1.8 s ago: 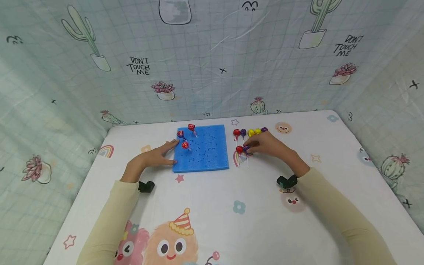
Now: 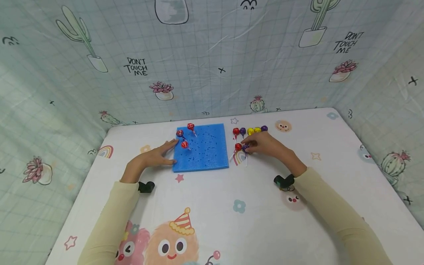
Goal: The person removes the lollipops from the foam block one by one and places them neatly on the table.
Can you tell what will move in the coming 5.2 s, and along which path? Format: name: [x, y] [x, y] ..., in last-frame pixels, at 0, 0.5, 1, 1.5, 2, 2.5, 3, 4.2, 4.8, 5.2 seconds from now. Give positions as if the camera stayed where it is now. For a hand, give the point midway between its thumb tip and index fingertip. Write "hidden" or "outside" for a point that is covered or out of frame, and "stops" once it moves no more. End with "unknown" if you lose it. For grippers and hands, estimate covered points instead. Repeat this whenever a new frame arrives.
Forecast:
red lollipop: [191, 127] [191, 127] [191, 127] [191, 127] [190, 126] [191, 126] [191, 118] [217, 117] [236, 121] [243, 123]
right hand: [243, 149] [241, 148] [231, 135] [199, 125] [187, 125] [187, 126] [187, 117] [214, 117] [233, 122] [240, 124]

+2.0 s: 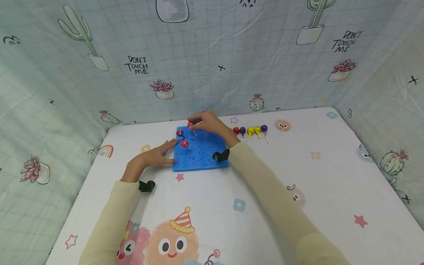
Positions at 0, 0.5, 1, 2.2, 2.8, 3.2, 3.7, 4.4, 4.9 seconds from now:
red lollipop: [190, 125] [190, 125] [190, 116] [217, 115] [236, 120] [243, 122] [251, 127] [254, 143] [251, 149]
right hand: [187, 124] [187, 125] [186, 116] [214, 115] [233, 120] [240, 123] [249, 129] [253, 143] [251, 149]

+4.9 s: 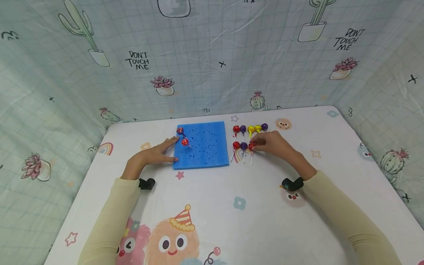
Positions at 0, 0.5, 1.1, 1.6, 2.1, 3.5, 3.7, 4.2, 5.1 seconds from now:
pink and red lollipop: [185, 142] [185, 142] [185, 142] [185, 142] [185, 142] [183, 143] [183, 140] [185, 137] [211, 129]
right hand: [251, 147] [250, 147] [252, 141] [233, 137] [205, 137] [179, 144] [179, 141] [181, 138] [206, 128]

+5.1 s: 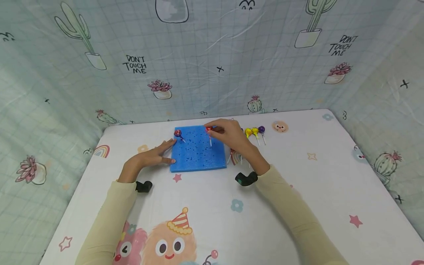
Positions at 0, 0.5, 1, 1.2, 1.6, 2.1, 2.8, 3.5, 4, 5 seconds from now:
pink and red lollipop: [209, 130] [220, 127] [235, 130] [243, 130] [259, 136] [262, 143] [261, 146] stops
right hand: [205, 130] [218, 128] [234, 130] [241, 130] [258, 135] [262, 142] [261, 145] [257, 146] [257, 147] [250, 139]

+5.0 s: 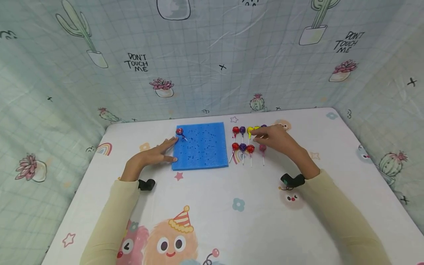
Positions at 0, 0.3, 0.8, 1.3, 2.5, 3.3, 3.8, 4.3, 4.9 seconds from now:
purple lollipop: [180, 132] [180, 132] [180, 132] [178, 132] [183, 125] [200, 126] [209, 128] [220, 123] [239, 123]
right hand: [252, 138] [228, 135] [188, 131] [175, 131] [178, 125] [195, 123] [204, 124] [217, 123] [237, 124]

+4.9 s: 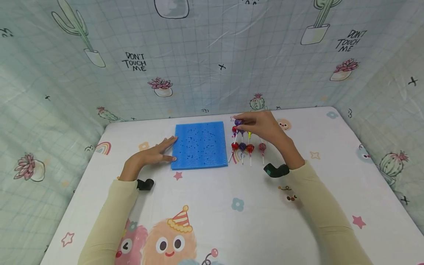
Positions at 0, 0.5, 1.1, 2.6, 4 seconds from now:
purple lollipop: [239, 122] [253, 123] [273, 130] [271, 146] hidden
right hand: [236, 124] [252, 124] [273, 131] [270, 146] unknown

